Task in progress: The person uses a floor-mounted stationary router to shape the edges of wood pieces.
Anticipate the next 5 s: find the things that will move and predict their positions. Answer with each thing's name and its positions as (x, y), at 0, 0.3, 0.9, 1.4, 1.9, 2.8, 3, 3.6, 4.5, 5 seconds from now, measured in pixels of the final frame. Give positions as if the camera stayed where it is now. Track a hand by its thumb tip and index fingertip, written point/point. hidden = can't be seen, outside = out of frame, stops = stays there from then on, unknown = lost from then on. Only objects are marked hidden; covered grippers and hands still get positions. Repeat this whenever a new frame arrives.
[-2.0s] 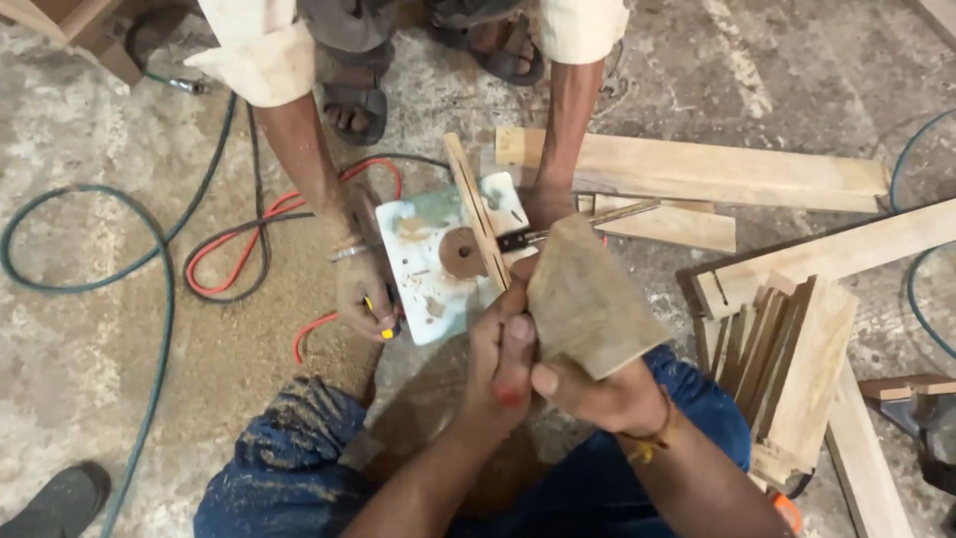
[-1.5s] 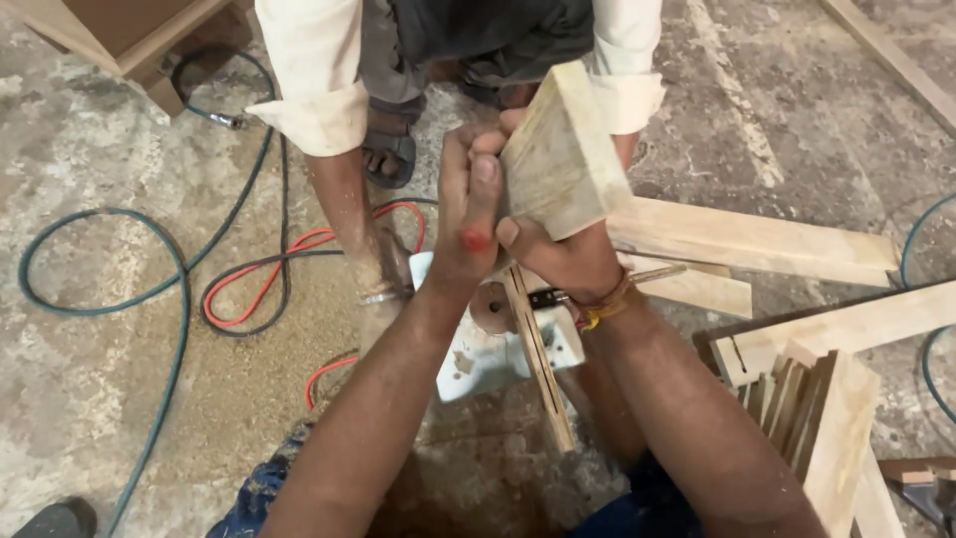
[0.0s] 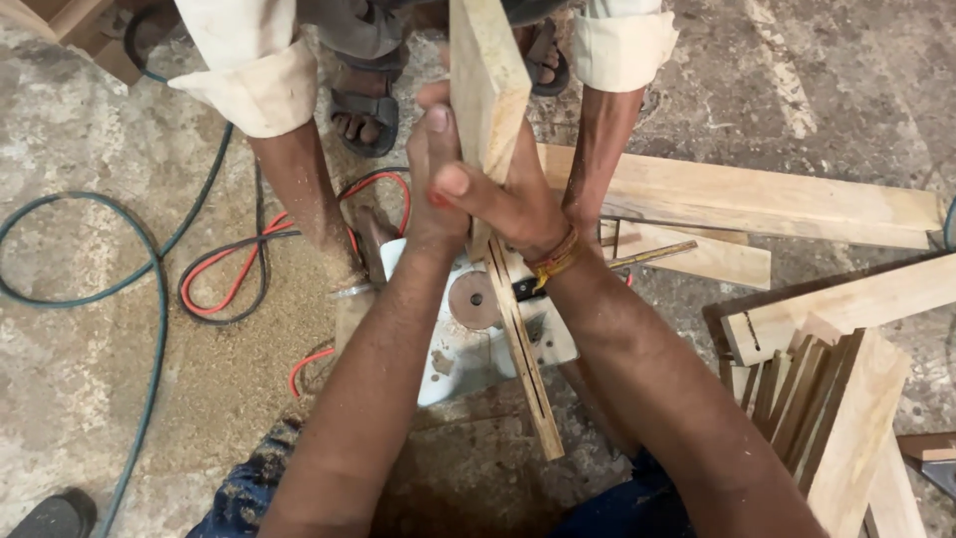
pale wooden plank: (487, 97) (496, 104) (497, 112) (514, 126) (520, 140) (535, 175) (537, 182) (551, 207) (567, 432) (474, 403)
left hand: (426, 114)/(478, 90) (432, 120)/(487, 104) (437, 125)/(488, 102) (450, 141)/(497, 125) (455, 156)/(498, 139) (472, 182)/(513, 161) (475, 187)/(516, 167) (484, 218)/(522, 206) (486, 490)/(493, 476) (339, 439)/(354, 435)
right hand: (445, 185)/(457, 66) (507, 180)/(483, 99) (500, 182)/(500, 111) (518, 200)/(534, 118) (516, 214)/(545, 141) (540, 264)/(568, 134) (542, 269)/(570, 144) (545, 269)/(554, 195) (679, 444)/(572, 357) (619, 358)/(622, 323)

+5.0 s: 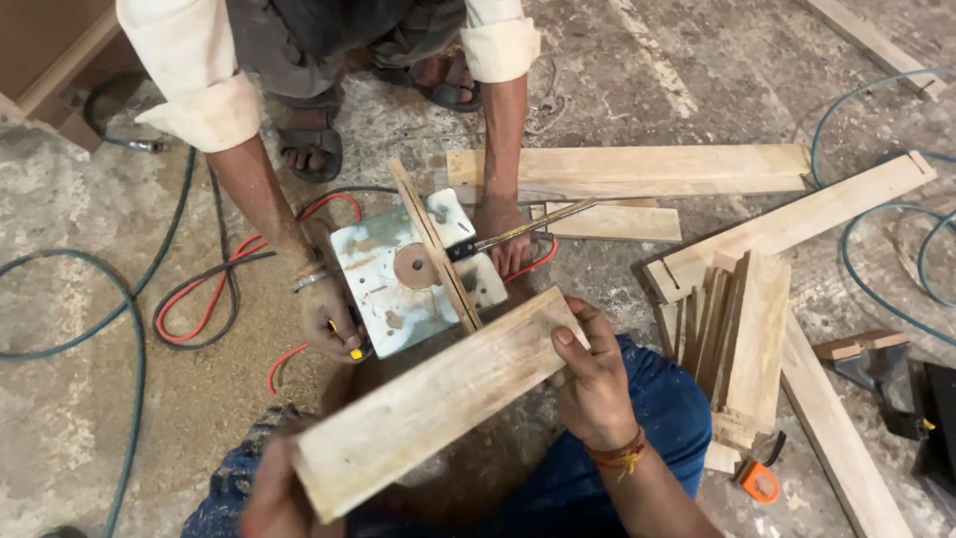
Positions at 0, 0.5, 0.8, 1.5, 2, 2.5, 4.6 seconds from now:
pale wooden plank: (441, 400) (231, 501) (330, 405) outside (769, 316) (762, 331) (776, 370)
short pale wooden plank: (612, 223) (612, 223) (612, 223) (612, 223) (612, 223) (612, 223) (723, 221)
right hand: (558, 331)/(559, 302) (417, 437)/(382, 412) (443, 486)/(425, 466) (753, 389)/(877, 350) (724, 368)/(773, 355) (711, 399)/(760, 378) (667, 248)/(750, 190)

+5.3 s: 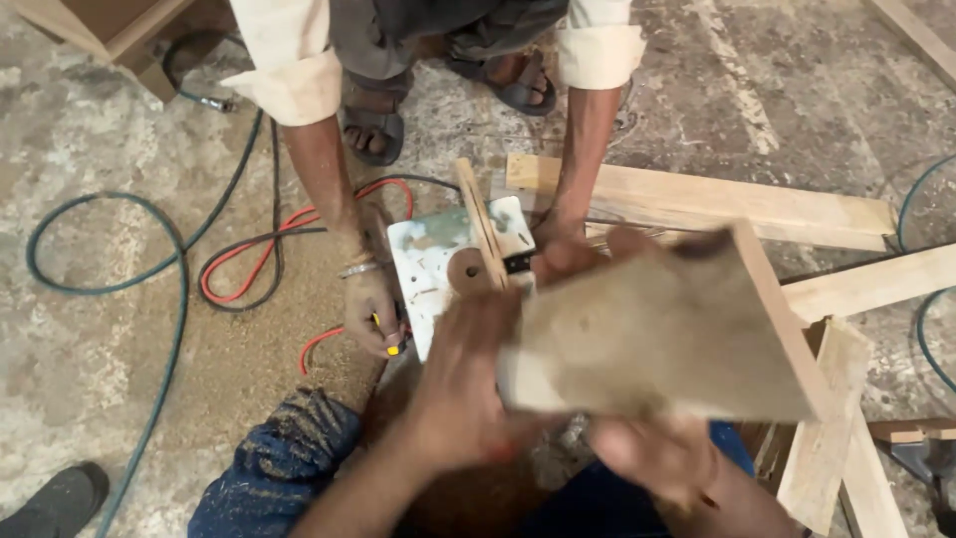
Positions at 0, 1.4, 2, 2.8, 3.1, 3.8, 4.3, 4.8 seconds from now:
short pale wooden plank: (665, 332) (493, 102) (493, 108) (495, 113) (497, 114) (499, 116) stops
left hand: (561, 405)/(519, 291) (439, 114)/(484, 109) (437, 111)/(486, 120) (439, 119)/(490, 121) (441, 120)/(489, 123) (443, 119)/(492, 123) (441, 120)/(494, 117) (441, 124)/(493, 129)
right hand: (581, 418)/(623, 244) (444, 121)/(455, 60) (443, 114)/(450, 72) (445, 124)/(457, 75) (446, 124)/(459, 75) (446, 127)/(459, 76) (450, 134)/(459, 81) (450, 135)/(459, 84)

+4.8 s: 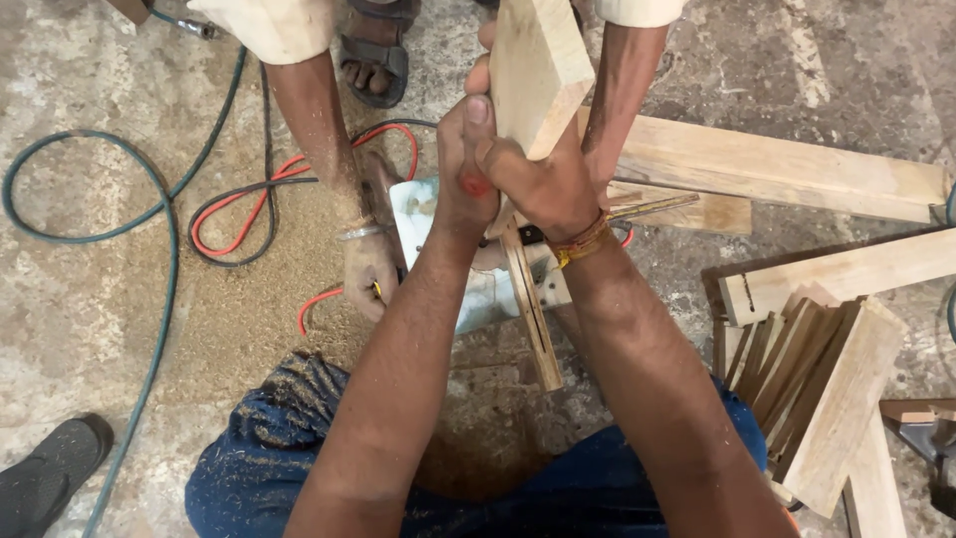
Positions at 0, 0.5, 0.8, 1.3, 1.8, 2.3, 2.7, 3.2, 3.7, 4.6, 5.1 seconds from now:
short pale wooden plank: (535, 90) (537, 96) (539, 99) (540, 102) (547, 107) (550, 112) (551, 113) (552, 117) (552, 117) (558, 123) (557, 125)
left hand: (468, 98)/(528, 99) (466, 103)/(529, 104) (468, 107)/(532, 101) (470, 107)/(529, 108) (474, 112)/(532, 103) (474, 121)/(534, 88) (476, 121)/(534, 100) (475, 123)/(534, 100) (478, 124)/(535, 119) (484, 130)/(537, 99) (482, 133)/(537, 103)
right hand: (478, 112)/(492, 45) (480, 120)/(497, 55) (480, 121)/(497, 60) (482, 121)/(494, 66) (485, 128)/(492, 86) (502, 134)/(620, 19) (508, 145)/(612, 22) (512, 151)/(607, 30) (507, 155)/(586, 38) (505, 159)/(519, 87) (511, 177)/(510, 109)

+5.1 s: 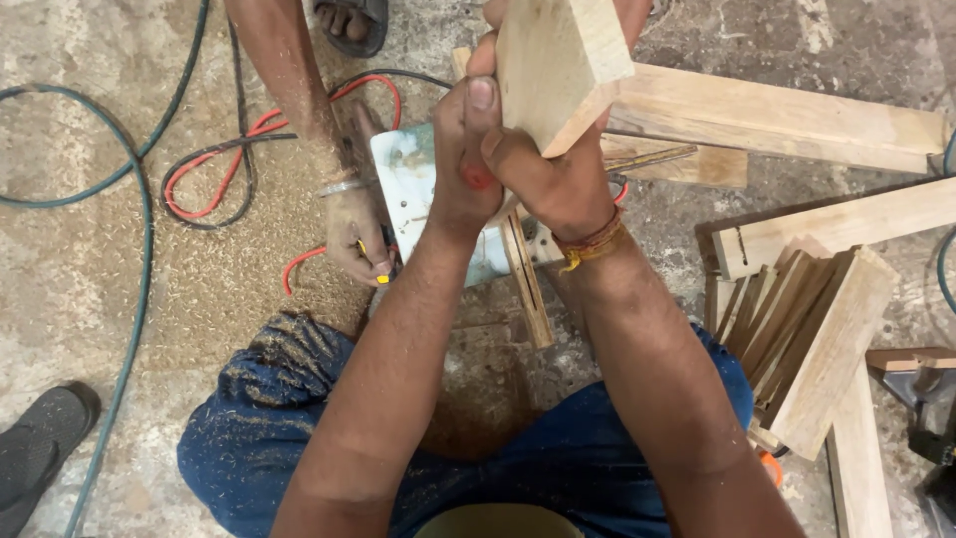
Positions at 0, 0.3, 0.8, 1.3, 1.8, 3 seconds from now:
short pale wooden plank: (557, 79) (562, 80) (566, 84) (560, 89) (565, 94) (620, 161)
left hand: (473, 88)/(535, 54) (476, 85)/(538, 53) (479, 92)/(540, 65) (476, 96)/(538, 65) (479, 100)/(544, 71) (513, 160)/(561, 109)
right hand: (505, 139)/(504, 60) (506, 139)/(511, 58) (509, 145)/(508, 67) (507, 151)/(506, 72) (508, 154)/(508, 84) (533, 240)/(558, 106)

